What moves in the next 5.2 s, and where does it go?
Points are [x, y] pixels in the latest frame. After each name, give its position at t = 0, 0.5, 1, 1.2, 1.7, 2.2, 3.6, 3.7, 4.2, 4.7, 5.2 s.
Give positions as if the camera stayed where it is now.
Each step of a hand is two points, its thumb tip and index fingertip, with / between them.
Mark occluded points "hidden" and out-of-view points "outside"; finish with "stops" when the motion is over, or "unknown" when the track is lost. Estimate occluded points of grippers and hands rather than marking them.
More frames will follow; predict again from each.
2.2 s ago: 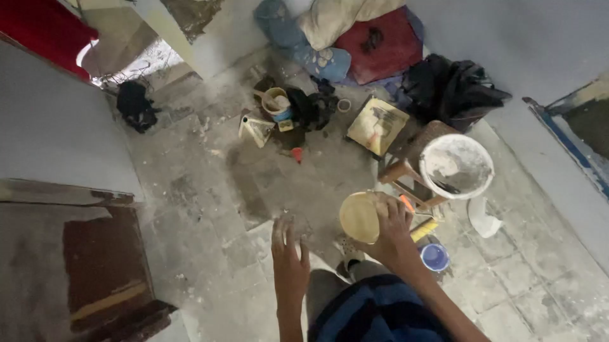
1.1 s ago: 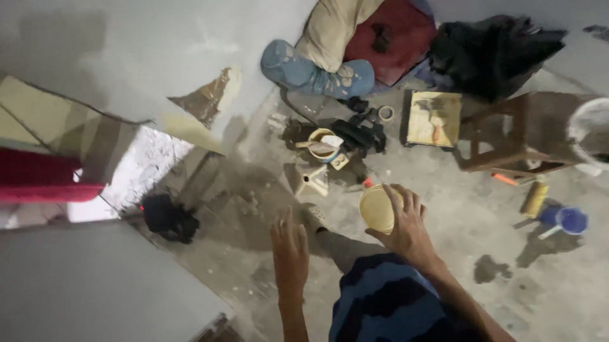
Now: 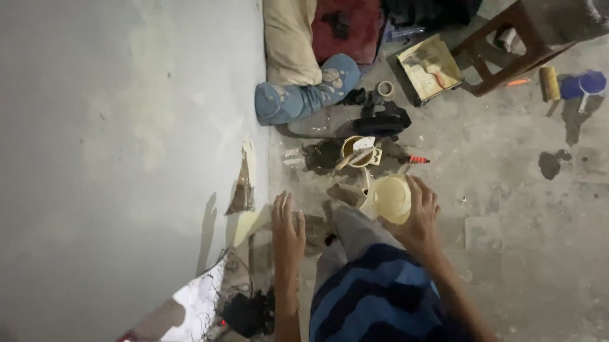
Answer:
small cream plastic cup: [391, 199] [340, 185] [313, 164] [313, 154] [323, 140] [337, 139] stops
left hand: [300, 212]/[289, 192] [291, 202]/[284, 184] [293, 183]/[288, 169] [295, 170]/[290, 158] [305, 166]/[300, 156] [312, 185]/[310, 172] [307, 270]/[329, 258] [314, 286]/[338, 281] [436, 266]/[462, 253] [591, 228]/outside outside
right hand: [380, 220]/[408, 175] [341, 210]/[363, 171] [318, 194]/[331, 163] [317, 176]/[328, 151] [330, 155]/[329, 134] [338, 181]/[346, 159] [332, 333]/[344, 329] outside [455, 340]/[471, 337] outside outside

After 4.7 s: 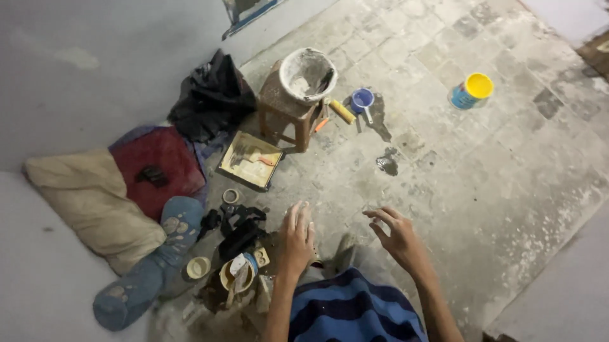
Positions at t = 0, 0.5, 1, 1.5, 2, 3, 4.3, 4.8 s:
steel chisel with red guarded handle: [294, 244] [294, 244] [294, 244] [294, 244] [276, 210] [335, 114] [431, 52] [478, 29]
left hand: [311, 224]/[307, 204] [331, 205]/[313, 194] [268, 204]/[250, 202] [263, 213]/[252, 210] [271, 211]/[261, 206] [298, 123]/[287, 106] [406, 4]/outside outside
right hand: [371, 226]/[365, 212] [382, 155]/[363, 153] [299, 160]/[285, 157] [283, 201]/[275, 196] [282, 205]/[274, 200] [336, 124]/[332, 129] [431, 37]/[442, 36] [488, 9]/[499, 11]

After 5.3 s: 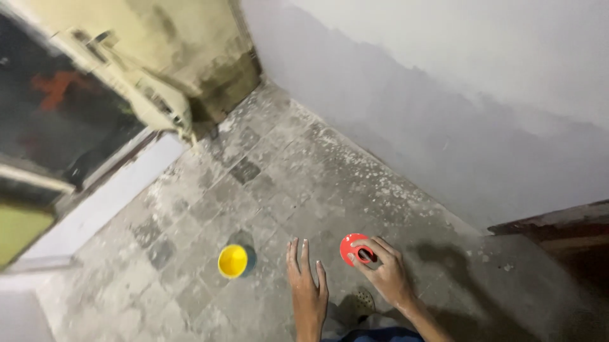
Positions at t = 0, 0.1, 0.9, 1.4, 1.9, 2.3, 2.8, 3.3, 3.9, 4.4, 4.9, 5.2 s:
steel chisel with red guarded handle: [358, 250] [353, 228] [363, 183] [376, 173] [363, 191] stops
left hand: [318, 264]/[304, 241] [317, 239]/[305, 216] [339, 171]/[340, 154] [346, 166]/[346, 156] [353, 160]/[356, 145] [385, 84]/[386, 61] outside outside outside outside outside outside
right hand: [353, 257]/[358, 247] [348, 234]/[352, 225] [375, 187]/[373, 190] [381, 177]/[387, 177] [385, 175]/[395, 170] [462, 88]/[482, 73] outside outside outside outside [468, 45]/[480, 54] [434, 129]/[448, 142]

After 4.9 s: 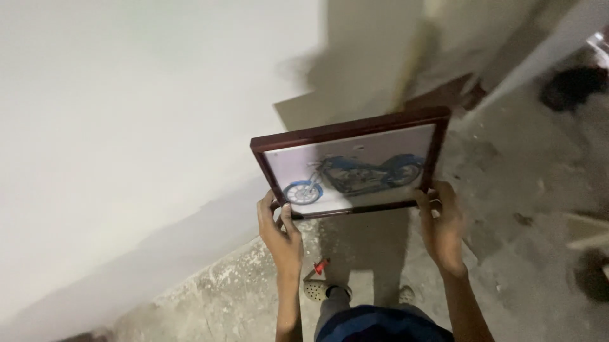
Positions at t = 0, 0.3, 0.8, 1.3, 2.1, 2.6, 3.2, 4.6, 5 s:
framed blue motorcycle picture: [353, 171] [416, 193] [576, 210] outside outside outside outside outside outside
left hand: [286, 203]/[277, 189] [349, 201]/[342, 187] [490, 179]/[483, 176] outside outside outside outside outside outside
right hand: [417, 191]/[424, 186] [482, 235]/[492, 229] outside outside outside outside outside outside outside

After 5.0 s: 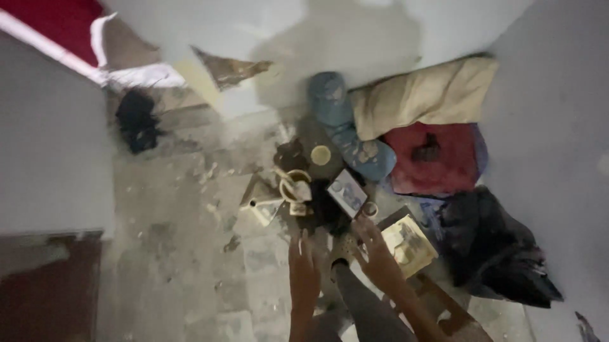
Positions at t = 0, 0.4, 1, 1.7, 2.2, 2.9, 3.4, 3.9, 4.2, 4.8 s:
left hand: [313, 251]/[304, 231] outside outside outside outside outside outside outside outside unknown
right hand: [353, 249]/[358, 225] [347, 315]/[324, 289] outside outside outside outside outside outside outside unknown

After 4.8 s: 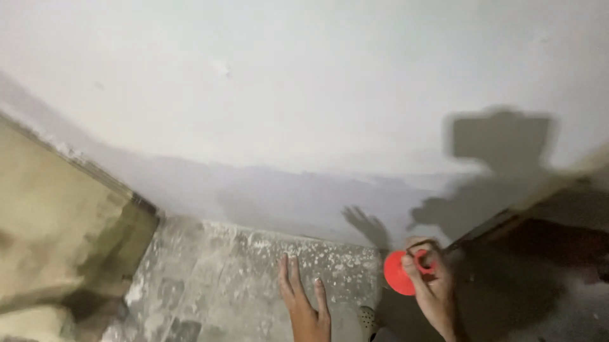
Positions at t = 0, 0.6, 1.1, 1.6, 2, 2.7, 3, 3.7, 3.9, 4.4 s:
steel chisel with red guarded handle: [405, 271] [433, 270] [487, 197] [537, 73] [571, 54] [534, 48] [511, 81] [544, 118] [573, 111] [552, 100]
left hand: [316, 279]/[294, 256] [347, 229]/[335, 199] [358, 108]/[350, 67] outside outside outside outside outside outside outside
right hand: [408, 258]/[407, 260] [463, 246]/[466, 277] [556, 201]/[559, 227] outside outside outside outside outside outside outside

